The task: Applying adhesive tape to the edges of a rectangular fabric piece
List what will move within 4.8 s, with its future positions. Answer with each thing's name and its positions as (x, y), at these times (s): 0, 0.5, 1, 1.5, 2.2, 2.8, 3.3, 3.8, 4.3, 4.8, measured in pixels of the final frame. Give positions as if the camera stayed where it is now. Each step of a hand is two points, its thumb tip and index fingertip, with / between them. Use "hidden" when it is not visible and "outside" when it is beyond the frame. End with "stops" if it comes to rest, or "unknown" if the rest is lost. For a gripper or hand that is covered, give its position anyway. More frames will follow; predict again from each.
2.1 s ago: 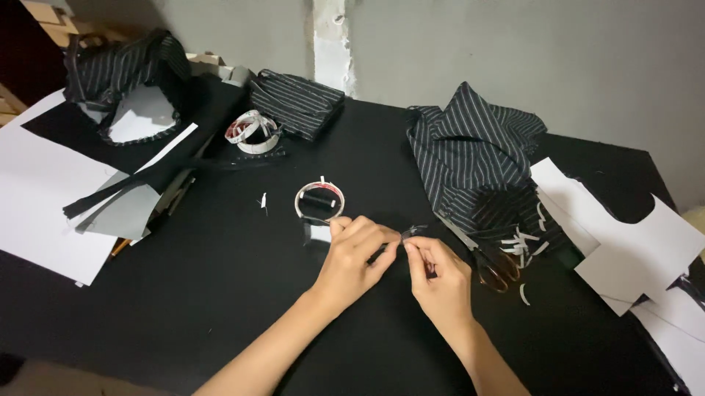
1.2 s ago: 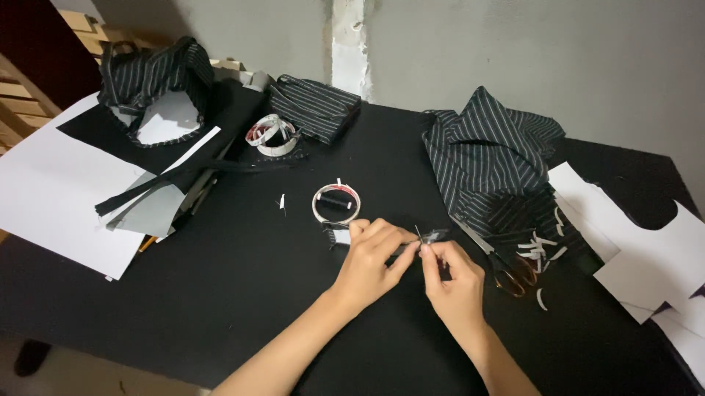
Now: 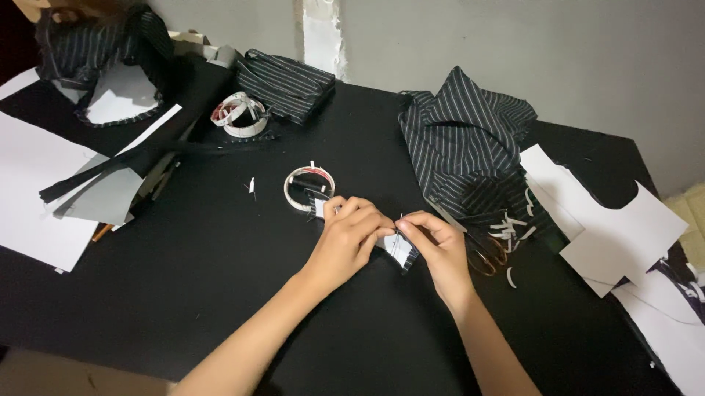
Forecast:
rectangular pinstriped fabric piece with white backing: (369, 229) (371, 231) (360, 227) (346, 211) (352, 224) (370, 247) (367, 251) (372, 265) (379, 267) (373, 245)
sewing needle with black thread: (398, 228) (399, 230) (510, 230) (606, 230) (505, 228) (399, 226) (402, 237) (398, 241) (403, 235) hidden
left hand: (393, 228)/(390, 232) (395, 230)/(393, 236) (381, 216)/(384, 217) (361, 199)/(364, 205) (373, 208)/(376, 209) (390, 228)/(395, 232) (394, 241)/(398, 242) (396, 246)/(398, 244) (398, 244)/(401, 235) (386, 228)/(385, 222)
right hand: (401, 225)/(397, 226) (403, 221)/(398, 224) (530, 202)/(523, 196) (616, 238)/(609, 227) (511, 193)/(512, 190) (414, 224)/(402, 225) (411, 228)/(406, 235) (408, 232)/(403, 240) (414, 227)/(406, 233) (427, 215)/(420, 208)

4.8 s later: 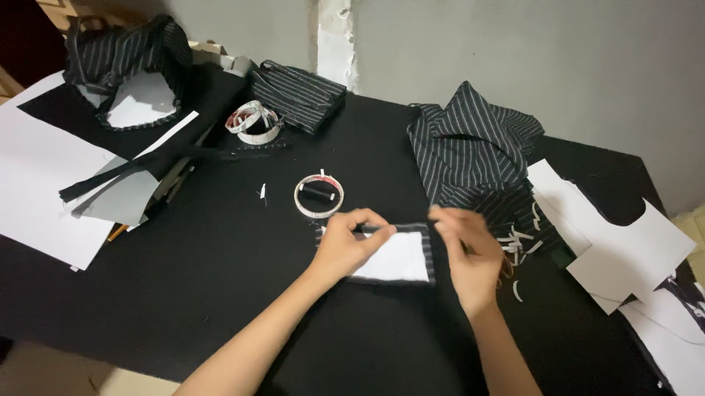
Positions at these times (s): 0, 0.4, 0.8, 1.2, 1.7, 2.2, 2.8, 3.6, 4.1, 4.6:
rectangular pinstriped fabric piece with white backing: (379, 253) (356, 246) (277, 197) (351, 215) (376, 245) (378, 248) (369, 230) (359, 223) (372, 248) (364, 242)
sewing needle with black thread: hidden hidden hidden hidden (402, 231) (402, 231) (405, 229) (385, 198) (504, 224) (601, 245)
left hand: (393, 237)/(391, 231) (381, 225)/(378, 229) (298, 170)/(294, 176) (363, 198)/(362, 198) (398, 234)/(395, 226) (396, 233)/(396, 227) (401, 240)/(404, 236) (380, 215)/(383, 217) (394, 238)/(396, 241) (382, 224)/(382, 231)
right hand: (433, 226)/(427, 218) (425, 235)/(419, 239) (596, 227)/(597, 227) (506, 210)/(508, 202) (407, 239)/(406, 234) (407, 241)/(406, 232) (411, 240)/(407, 237) (440, 221)/(431, 217) (481, 222)/(476, 216) (622, 257)/(632, 277)

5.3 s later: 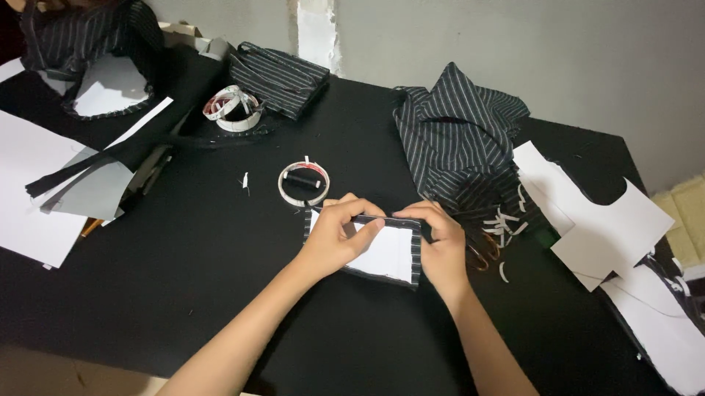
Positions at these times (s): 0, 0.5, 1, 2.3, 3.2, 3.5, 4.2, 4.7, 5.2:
rectangular pinstriped fabric piece with white backing: (366, 246) (368, 250) (367, 249) (372, 254) (333, 227) (265, 196) (362, 240) (365, 240) (368, 240)
sewing needle with black thread: (391, 216) (391, 219) (394, 220) hidden (418, 209) (409, 213) (389, 221) stops
left hand: (380, 225)/(386, 224) (384, 228)/(389, 225) (383, 227)/(389, 225) (384, 226)/(387, 221) (363, 210)/(360, 208) (297, 169)/(295, 175) (380, 218)/(379, 215) (381, 221)/(378, 215) (386, 224)/(384, 219)
right hand: (406, 226)/(395, 215) (401, 224)/(393, 220) (402, 224)/(395, 222) (394, 223)/(394, 221) (439, 211)/(433, 208) (615, 192)/(613, 188) (395, 227)/(393, 226) stops

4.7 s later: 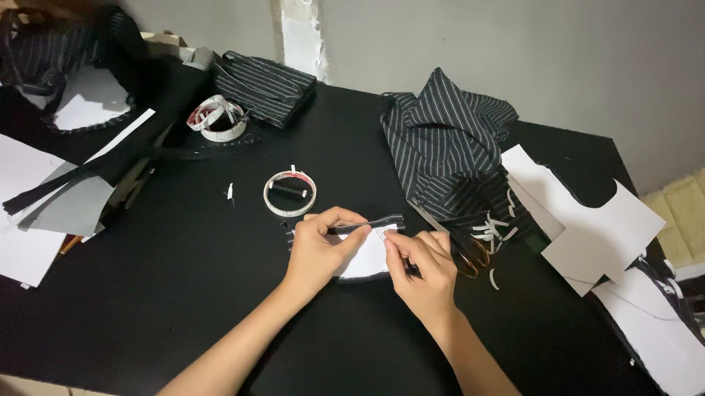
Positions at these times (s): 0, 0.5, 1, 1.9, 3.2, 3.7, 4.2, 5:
rectangular pinstriped fabric piece with white backing: (352, 251) (355, 251) (344, 236) (340, 230) (344, 250) (358, 262) (356, 265) (358, 279)
sewing needle with black thread: (380, 232) (380, 231) (380, 232) (369, 214) hidden (381, 232) (378, 235) (380, 243)
left hand: (369, 231)/(366, 224) (374, 234)/(371, 229) (376, 238)/(380, 236) (368, 230)/(367, 231) (356, 227)/(359, 228) (372, 236)/(376, 234) (370, 244)/(373, 239) (372, 250)/(376, 247)
right hand: (387, 239)/(384, 234) (385, 240)/(381, 236) (386, 240)/(382, 237) (406, 233)/(396, 231) (507, 204)/(506, 190) (396, 235)/(387, 230) (389, 244)/(380, 239) (390, 244)/(381, 246)

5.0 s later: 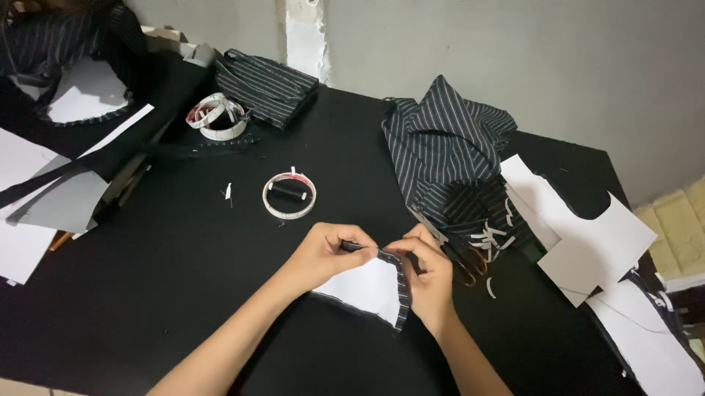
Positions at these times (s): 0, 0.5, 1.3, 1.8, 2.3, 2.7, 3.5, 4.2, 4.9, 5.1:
rectangular pinstriped fabric piece with white backing: (359, 285) (356, 288) (356, 287) (357, 290) (347, 256) (309, 235) (352, 255) (355, 252) (349, 230) (357, 237)
sewing needle with black thread: (382, 250) (383, 251) hidden hidden (421, 214) (411, 224) (391, 246) (383, 240) (382, 234) (384, 233)
left hand: (375, 256)/(378, 253) (378, 256)/(379, 260) (376, 255)/(382, 257) (378, 259)/(383, 260) (368, 235)/(369, 234) (336, 215)/(339, 214) (371, 233)/(373, 230) (376, 241)/(376, 236) (376, 235)/(376, 235) (379, 245)/(385, 244)
right hand: (392, 251)/(383, 253) (398, 246)/(385, 252) (395, 255)/(398, 259) (388, 260)/(386, 257) (414, 228)/(410, 222) (421, 238)/(418, 241) (404, 245)/(400, 241) (390, 247)/(386, 243) (390, 248)/(390, 260) (396, 243)/(393, 253)

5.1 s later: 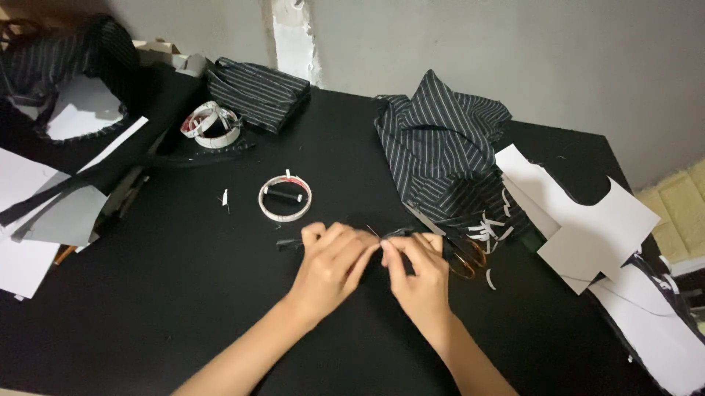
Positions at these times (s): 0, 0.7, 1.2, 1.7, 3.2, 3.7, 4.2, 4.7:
rectangular pinstriped fabric piece with white backing: (347, 239) (336, 238) (328, 240) (357, 268) (361, 279) (360, 284) (363, 285) (351, 262)
left hand: (370, 245)/(375, 244) (358, 235)/(360, 237) (345, 224)/(344, 231) (365, 241)/(369, 241) (371, 251)/(374, 249) (376, 258)/(379, 253) (375, 261)/(375, 259) (369, 244)/(368, 239)
right hand: (387, 242)/(384, 253) (478, 215)/(474, 209) (628, 239)/(618, 241) (402, 234)/(393, 228) (381, 248)/(379, 249) (390, 243)/(386, 245) (382, 249)/(378, 254) (383, 243)/(377, 239)

